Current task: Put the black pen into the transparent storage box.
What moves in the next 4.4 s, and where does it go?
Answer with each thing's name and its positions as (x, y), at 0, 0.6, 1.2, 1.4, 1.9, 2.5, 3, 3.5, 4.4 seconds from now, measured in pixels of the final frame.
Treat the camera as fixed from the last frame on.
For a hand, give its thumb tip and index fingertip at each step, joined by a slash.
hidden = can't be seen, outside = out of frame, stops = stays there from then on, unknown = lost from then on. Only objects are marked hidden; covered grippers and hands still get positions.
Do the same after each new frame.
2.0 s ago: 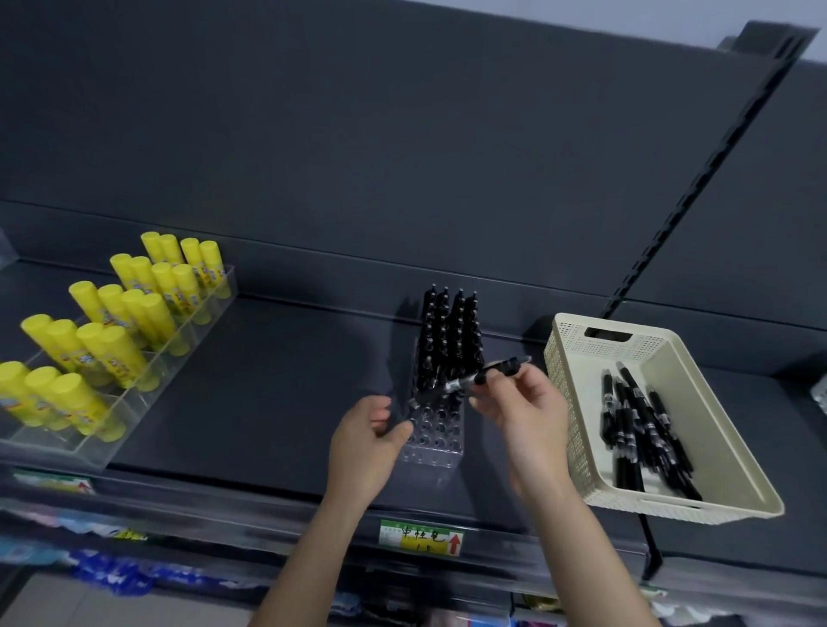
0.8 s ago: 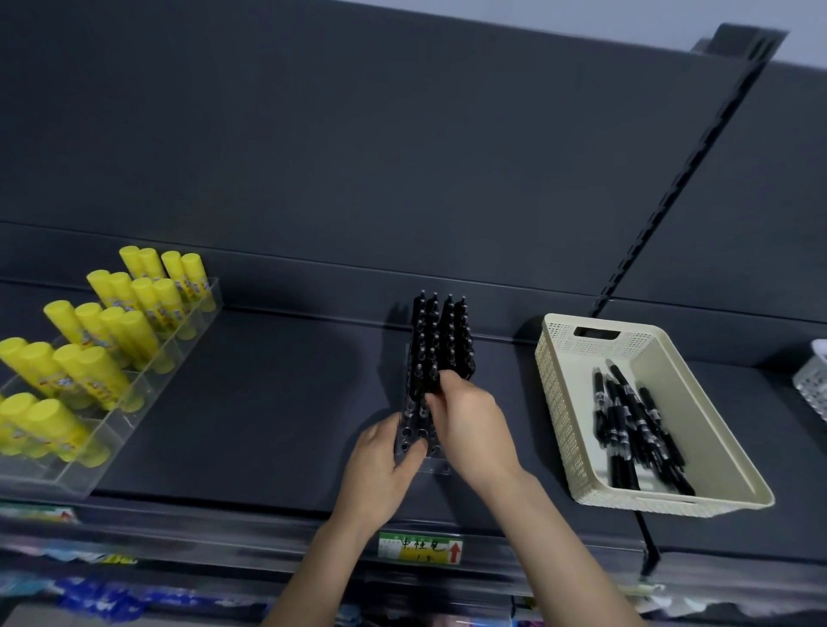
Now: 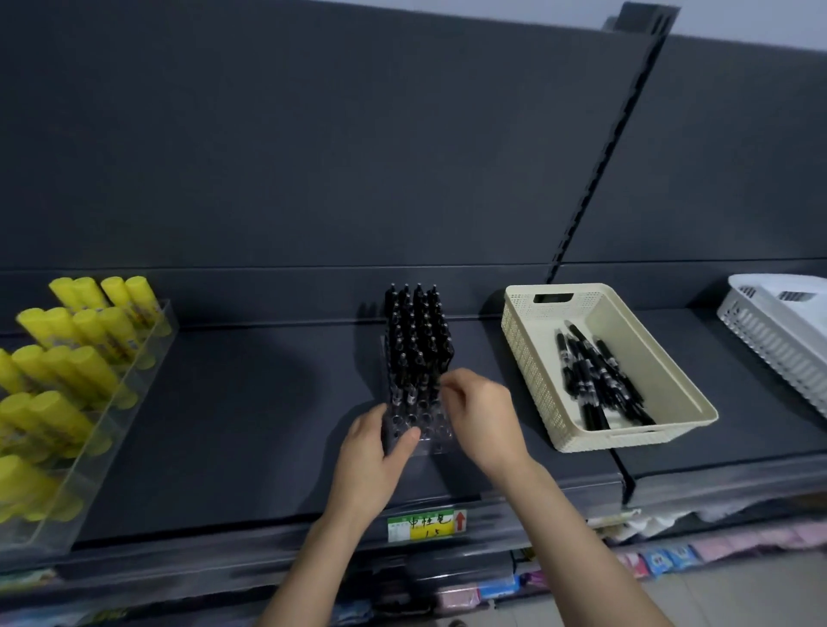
bunch of black pens: (588, 385) (588, 385) (588, 385) (591, 391) (599, 392) (576, 351) (555, 358) (550, 360) (588, 355)
small bunch of black pens: (619, 381) (619, 381) (619, 381) (619, 381) (619, 381) (611, 379) (586, 383) (604, 372) (636, 349)
left hand: (413, 425)/(394, 400) (529, 390)/(527, 379) (602, 360)/(575, 343) (604, 384)/(573, 359) (606, 380)/(583, 363) (577, 326)/(583, 328) (555, 332)/(554, 328) (551, 343)/(553, 342) (577, 321)/(579, 328)
right hand: (453, 384)/(439, 377) (562, 358)/(552, 351) (660, 348)/(637, 340) (657, 354)/(630, 341) (656, 356)/(629, 344) (643, 354)/(628, 342) (608, 361)/(592, 354) (605, 350)/(599, 360) (627, 306)/(621, 303)

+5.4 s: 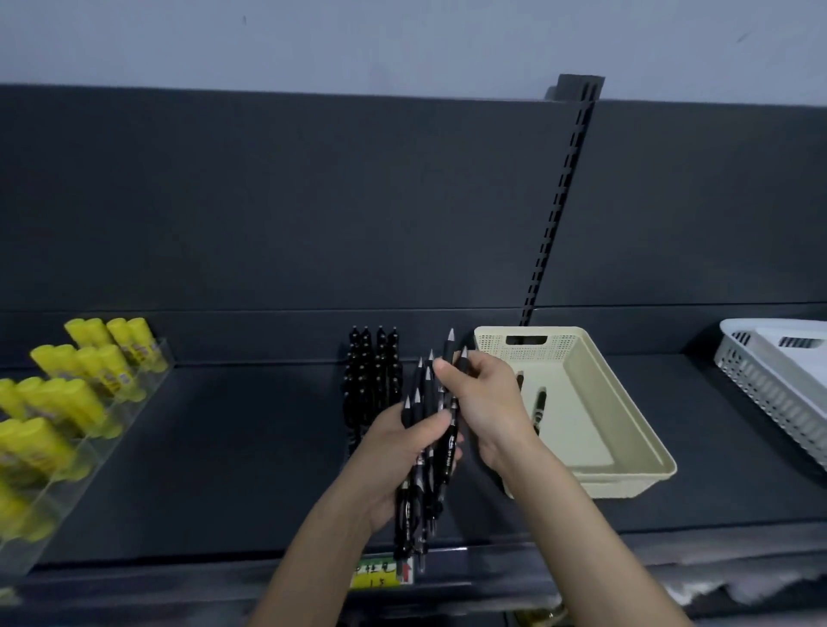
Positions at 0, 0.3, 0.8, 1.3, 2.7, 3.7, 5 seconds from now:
bunch of black pens: (419, 465) (350, 471) (285, 467) (290, 467) (324, 490) (313, 498) (291, 503)
black pen: hidden (399, 420) (403, 386) (402, 411) hidden hidden hidden
black pen: hidden hidden hidden hidden (320, 428) (393, 408) hidden
left hand: (454, 411)/(461, 414) (381, 426)/(392, 429) (299, 426)/(297, 426) (300, 428)/(300, 427) (336, 440)/(342, 443) (324, 448)/(319, 452) (300, 458)/(297, 460)
right hand: (438, 360)/(435, 374) (402, 372)/(407, 394) (397, 404)/(397, 387) (399, 418)/(403, 428) (357, 450)/(355, 468) (395, 401)/(402, 408) (376, 394)/(378, 392)

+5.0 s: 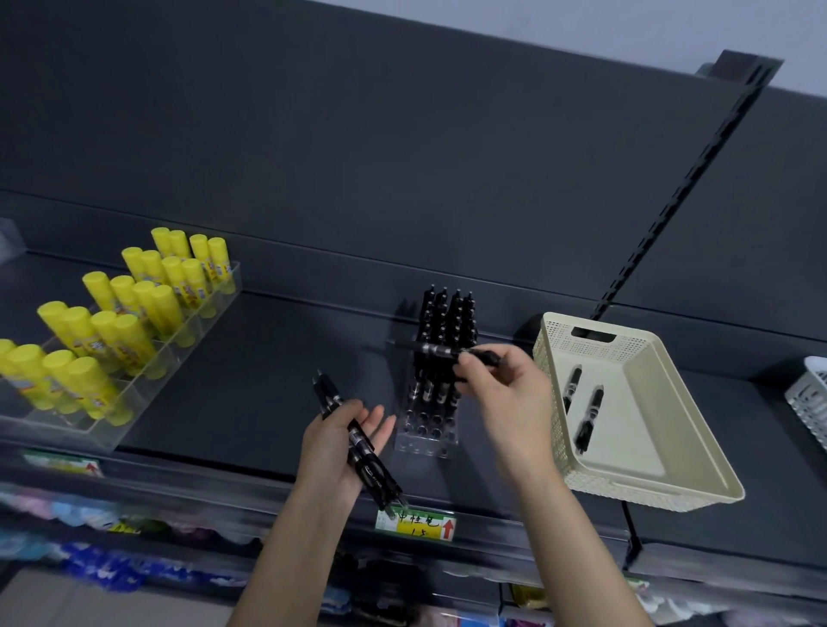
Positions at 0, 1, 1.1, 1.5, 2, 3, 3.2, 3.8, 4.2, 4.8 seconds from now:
bunch of black pens: (358, 443) (352, 455) (354, 454) (382, 457) (373, 447) (353, 450) (353, 448) (379, 462) (367, 462) (370, 461)
black pen: (445, 352) (420, 397) (418, 397) hidden hidden hidden hidden hidden hidden hidden
black pen: hidden hidden hidden (383, 408) (457, 368) (435, 397) hidden hidden hidden hidden
black pen: hidden hidden hidden hidden hidden (377, 449) (381, 444) (470, 389) (461, 377) (446, 397)
left hand: (370, 404)/(368, 405) (366, 411)/(365, 411) (365, 408)/(367, 408) (395, 406)/(400, 406) (377, 409)/(378, 409) (361, 402)/(363, 404) (360, 400)/(362, 400) (389, 411)/(394, 411) (379, 416)/(387, 409) (374, 409)/(383, 407)
right hand: (463, 358)/(466, 357) (418, 387)/(425, 391) (417, 393)/(427, 390) (403, 435)/(407, 449) (472, 348)/(479, 367) (437, 383)/(455, 396) (397, 437)/(412, 453) (487, 386)/(494, 386) (467, 366)/(469, 359) (455, 392)/(462, 389)

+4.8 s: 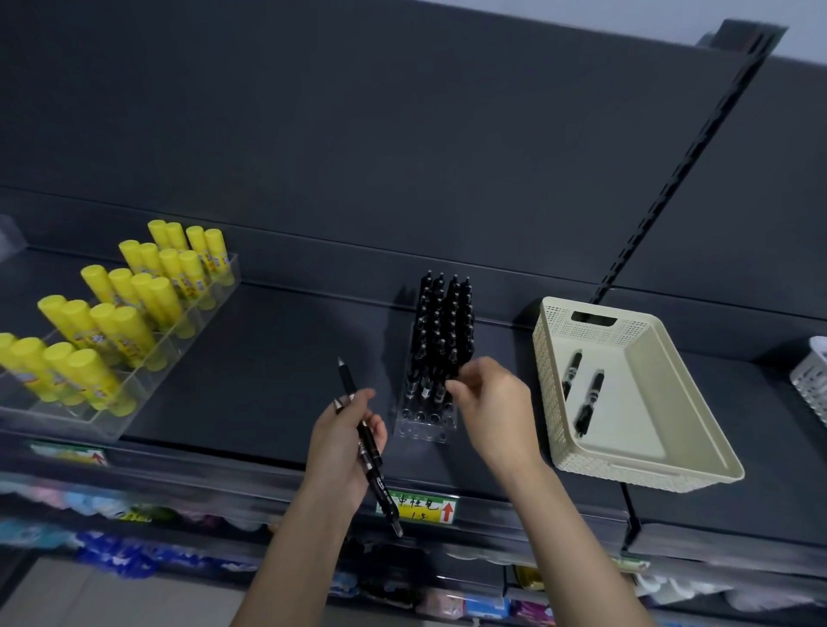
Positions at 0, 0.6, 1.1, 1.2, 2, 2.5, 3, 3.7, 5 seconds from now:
black pen: hidden (395, 398) (491, 364) (487, 364) (462, 374) hidden hidden hidden hidden
black pen: hidden (395, 468) (386, 464) (392, 445) (378, 393) (422, 384) (436, 372) (414, 391) hidden
left hand: (371, 396)/(380, 394) (398, 384)/(415, 388) (373, 387)/(392, 400) (379, 393)/(387, 398) (343, 374)/(343, 380) (386, 402)/(384, 403) (418, 427)/(394, 377) (421, 422)/(411, 377) (446, 443)/(419, 436)
right hand: (452, 377)/(459, 374) (426, 423)/(429, 435) (511, 332)/(521, 344) (497, 336)/(506, 347) (456, 362)/(467, 359) (423, 385)/(434, 392) (430, 364)/(443, 365) (412, 384)/(424, 396) (503, 408)/(506, 395)

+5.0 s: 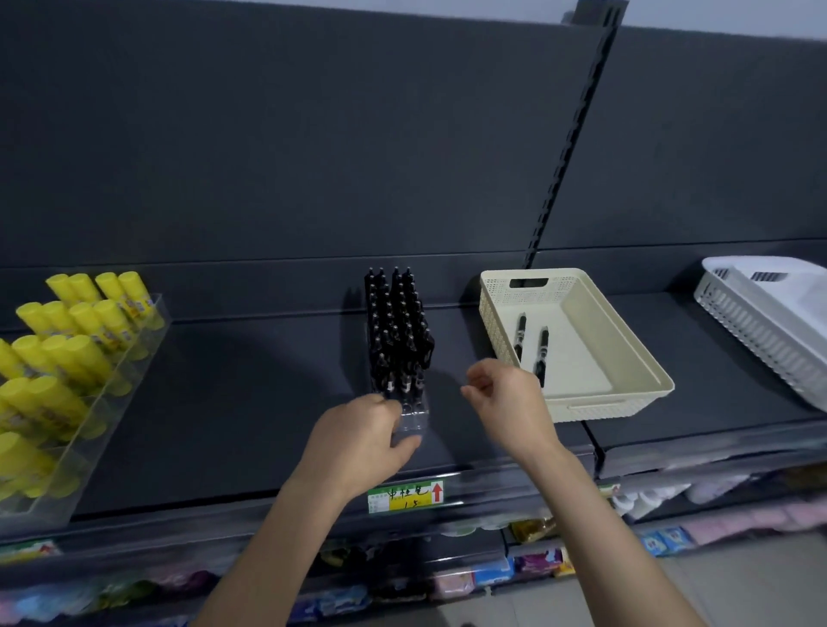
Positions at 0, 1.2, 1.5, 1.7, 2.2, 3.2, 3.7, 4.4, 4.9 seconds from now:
black pen: (541, 357) (567, 329) (580, 322) (590, 316) (618, 300) (527, 377) (478, 316) (399, 367) (393, 383)
black pen: (519, 339) (534, 322) (537, 322) (534, 322) (567, 336) (488, 322) (396, 352) (314, 404) (318, 395)
black pen: hidden (534, 402) (537, 398) (538, 395) (559, 348) (490, 433) (395, 498) (331, 509) (343, 484)
left hand: (422, 428)/(395, 429) (539, 348)/(513, 320) (534, 344)/(524, 328) (530, 345)/(523, 325) (572, 302)/(581, 302) (497, 329)/(488, 308) (402, 360)/(401, 335) (329, 393)/(321, 384) (331, 384)/(323, 375)
right hand: (467, 382)/(467, 369) (616, 317)/(609, 312) (615, 318)/(613, 314) (615, 318)/(609, 318) (611, 319)/(601, 317) (502, 398)/(504, 395) (507, 334)/(504, 328) (395, 350)/(412, 363) (388, 380)/(409, 391)

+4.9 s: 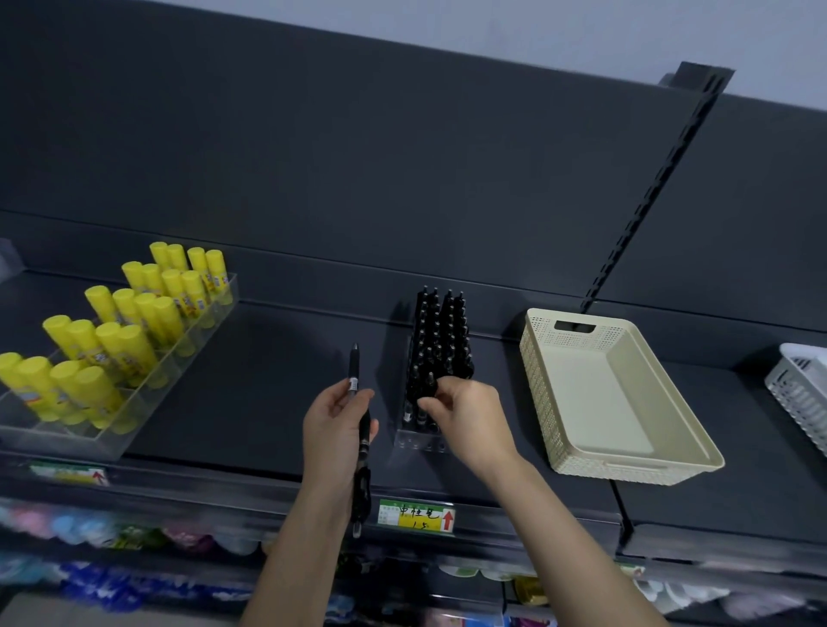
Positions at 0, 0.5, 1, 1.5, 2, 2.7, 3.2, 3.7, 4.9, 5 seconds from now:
black pen: (355, 394) (362, 397) (374, 402) (370, 404) (366, 405) (434, 399) (482, 384) (459, 396) hidden hidden
black pen: (360, 485) (378, 475) (417, 440) (463, 381) (444, 399) hidden hidden hidden hidden hidden
left hand: (369, 386)/(363, 377) (374, 393)/(369, 386) (388, 403)/(392, 395) (372, 391)/(385, 389) (375, 401)/(377, 397) (445, 408)/(438, 397) (413, 421)/(413, 382) (406, 423)/(416, 397) (557, 406)/(557, 368) (575, 407)/(572, 371)
right hand: (422, 395)/(440, 411) (396, 462)/(376, 450) (404, 433)/(400, 422) (459, 385)/(468, 396) (445, 406)/(452, 416) (472, 401)/(471, 394) (487, 372)/(493, 370) (456, 397)/(457, 393) (607, 402)/(610, 384) (639, 406)/(640, 388)

